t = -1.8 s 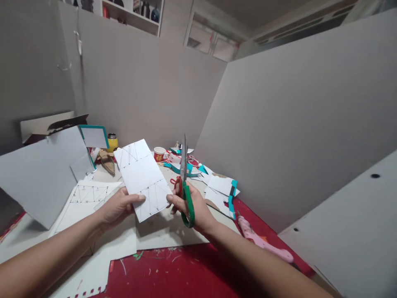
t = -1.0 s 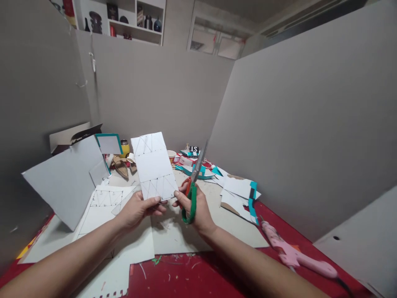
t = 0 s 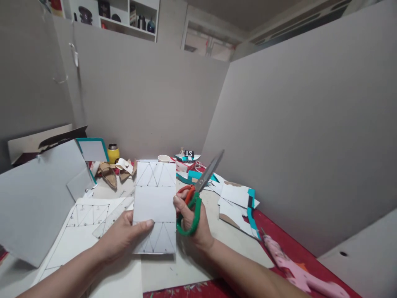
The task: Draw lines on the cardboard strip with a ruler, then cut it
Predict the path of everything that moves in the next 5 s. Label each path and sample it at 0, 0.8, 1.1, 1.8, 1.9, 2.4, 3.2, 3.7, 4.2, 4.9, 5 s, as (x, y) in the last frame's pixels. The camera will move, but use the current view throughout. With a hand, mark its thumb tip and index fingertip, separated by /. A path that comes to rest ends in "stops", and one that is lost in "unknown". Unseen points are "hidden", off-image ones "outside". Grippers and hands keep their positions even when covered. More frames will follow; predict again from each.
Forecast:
white cardboard strip with drawn triangles: (155, 206) (156, 218) (160, 208) (148, 195) (149, 195) (149, 196) (133, 185) (136, 186) (136, 186) (123, 173) (118, 171)
large green and orange scissors: (196, 192) (193, 196) (197, 190) (186, 196) (186, 196) (186, 198) (182, 197) (182, 199) (185, 199) (179, 201) (178, 198)
left hand: (156, 222)/(162, 217) (156, 228)/(163, 219) (159, 242)/(166, 235) (154, 226)/(158, 215) (154, 226)/(158, 217) (155, 227)/(159, 215) (147, 207)/(150, 202) (150, 211)/(154, 206) (150, 210)/(152, 204) (139, 196)/(139, 181) (136, 193)/(136, 177)
right hand: (175, 196)/(181, 201) (171, 204)/(180, 207) (176, 197)/(183, 200) (165, 207)/(173, 209) (165, 207)/(173, 210) (166, 209)/(173, 210) (163, 205)/(173, 207) (161, 211)/(171, 209) (164, 209)/(173, 209) (168, 205)/(170, 213) (169, 200)/(168, 210)

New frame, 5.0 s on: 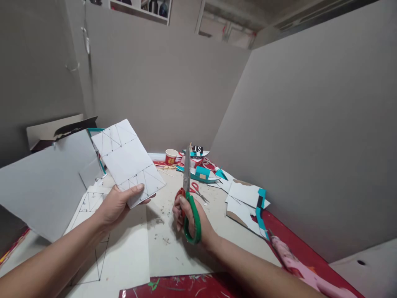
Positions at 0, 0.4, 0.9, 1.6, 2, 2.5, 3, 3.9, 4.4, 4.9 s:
white cardboard strip with drawn triangles: (128, 161) (121, 156) (120, 143) (137, 134) (139, 138) (139, 140) (139, 141) (139, 142) (139, 142) (141, 138)
large green and orange scissors: (187, 191) (201, 206) (193, 208) (181, 211) (180, 210) (181, 211) (180, 211) stops
left hand: (145, 184)/(144, 169) (138, 176)/(140, 170) (148, 172)/(150, 171) (166, 161)/(163, 171) (164, 164)/(164, 162) (165, 165)/(164, 168) (164, 165)/(163, 169) (163, 165)/(163, 167) (163, 165)/(162, 173) (165, 169)/(165, 177)
right hand: (178, 193)/(176, 203) (196, 212)/(195, 227) unknown

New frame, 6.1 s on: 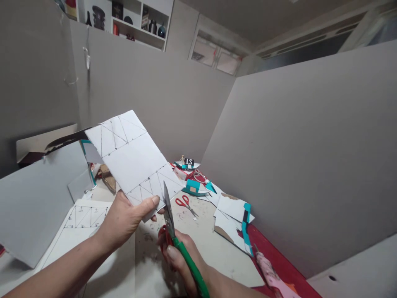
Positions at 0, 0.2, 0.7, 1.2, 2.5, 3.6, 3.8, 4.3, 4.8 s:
white cardboard strip with drawn triangles: (134, 162) (134, 162) (134, 164) (133, 163) (134, 172) (138, 173) (137, 174) (133, 169) (117, 156)
large green and orange scissors: (171, 229) (172, 229) (171, 229) (171, 229) (171, 229) (173, 229) (173, 229) (172, 227) (216, 236)
left hand: (161, 196)/(156, 202) (161, 196)/(158, 202) (161, 196)/(158, 203) (155, 191)/(156, 190) (157, 188)/(153, 177) (158, 192)/(152, 179) (158, 192)/(153, 178) (151, 188)/(147, 170) (133, 171)/(135, 157)
right hand: (167, 246)/(164, 257) (168, 246)/(165, 258) (168, 246)/(165, 257) (168, 247)/(171, 257) (167, 247)/(174, 260) (169, 245)/(175, 264) (169, 244)/(176, 264) (171, 250)/(173, 262) (216, 253)/(204, 260)

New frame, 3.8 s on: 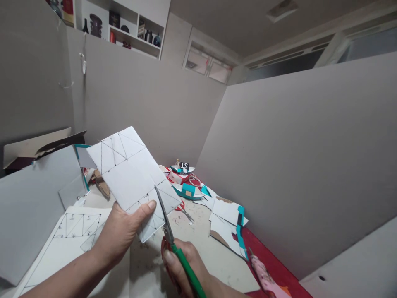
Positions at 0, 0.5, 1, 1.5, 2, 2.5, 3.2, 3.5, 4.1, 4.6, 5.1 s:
white cardboard strip with drawn triangles: (133, 179) (129, 175) (113, 162) (157, 202) (171, 176) (130, 154) (128, 152) (129, 154) (130, 157) stops
large green and orange scissors: (169, 236) (168, 233) (213, 242) (210, 204) (219, 191) (188, 224) (172, 237) stops
left hand: (154, 197)/(149, 183) (147, 193)/(143, 176) (130, 176)/(131, 162) (160, 220)/(166, 208) (180, 230)/(179, 227) (149, 193)/(146, 202) (145, 192)/(147, 197) (147, 192)/(149, 198) (147, 193)/(149, 198) (147, 193)/(150, 201) (147, 195)/(150, 202)
right hand: (166, 252)/(172, 273) (168, 258)/(170, 271) (212, 259)/(200, 267) (181, 220)/(179, 215) (187, 197)/(188, 193) (182, 228)/(175, 237) (167, 261)/(167, 260) (167, 254)/(167, 261) (168, 254)/(172, 265) (169, 254)/(175, 267) (169, 254)/(174, 270)

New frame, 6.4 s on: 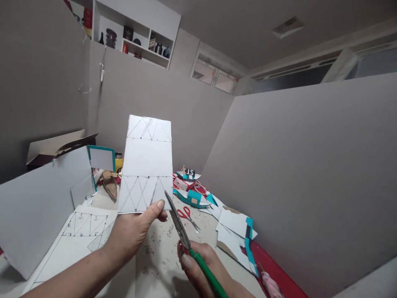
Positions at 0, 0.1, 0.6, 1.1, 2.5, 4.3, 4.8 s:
white cardboard strip with drawn triangles: (147, 161) (147, 161) (148, 166) (148, 165) (156, 173) (153, 178) (161, 179)
left hand: (161, 200)/(162, 217) (162, 201)/(162, 217) (163, 204)/(164, 221) (163, 206)/(162, 222) (171, 214)/(172, 236) (143, 209)/(154, 198) (153, 216)/(163, 206)
right hand: (182, 254)/(192, 273) (182, 256)/(189, 276) (179, 251)/(184, 269) (180, 253)/(186, 272) (185, 253)/(192, 283) unknown

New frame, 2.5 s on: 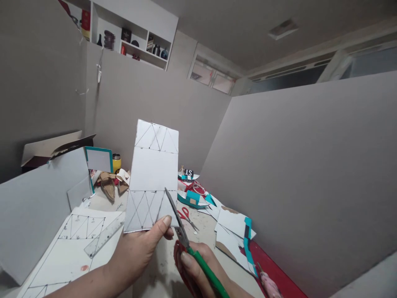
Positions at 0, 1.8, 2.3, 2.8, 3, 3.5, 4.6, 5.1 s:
white cardboard strip with drawn triangles: (153, 174) (149, 179) (157, 180) (129, 162) (144, 175) (155, 185) (162, 207) (165, 210)
large green and orange scissors: (183, 237) hidden hidden (244, 247) (221, 228) (211, 210) (208, 261) (210, 201)
small teal cardboard offcut: hidden hidden hidden hidden hidden hidden (184, 230) (184, 215)
left hand: (168, 215)/(169, 238) (139, 210)/(150, 199) (148, 217)/(160, 207) (138, 182)/(137, 172) (157, 195)/(156, 181) (168, 205)/(170, 198) (171, 229)/(171, 216) (175, 231)/(175, 222)

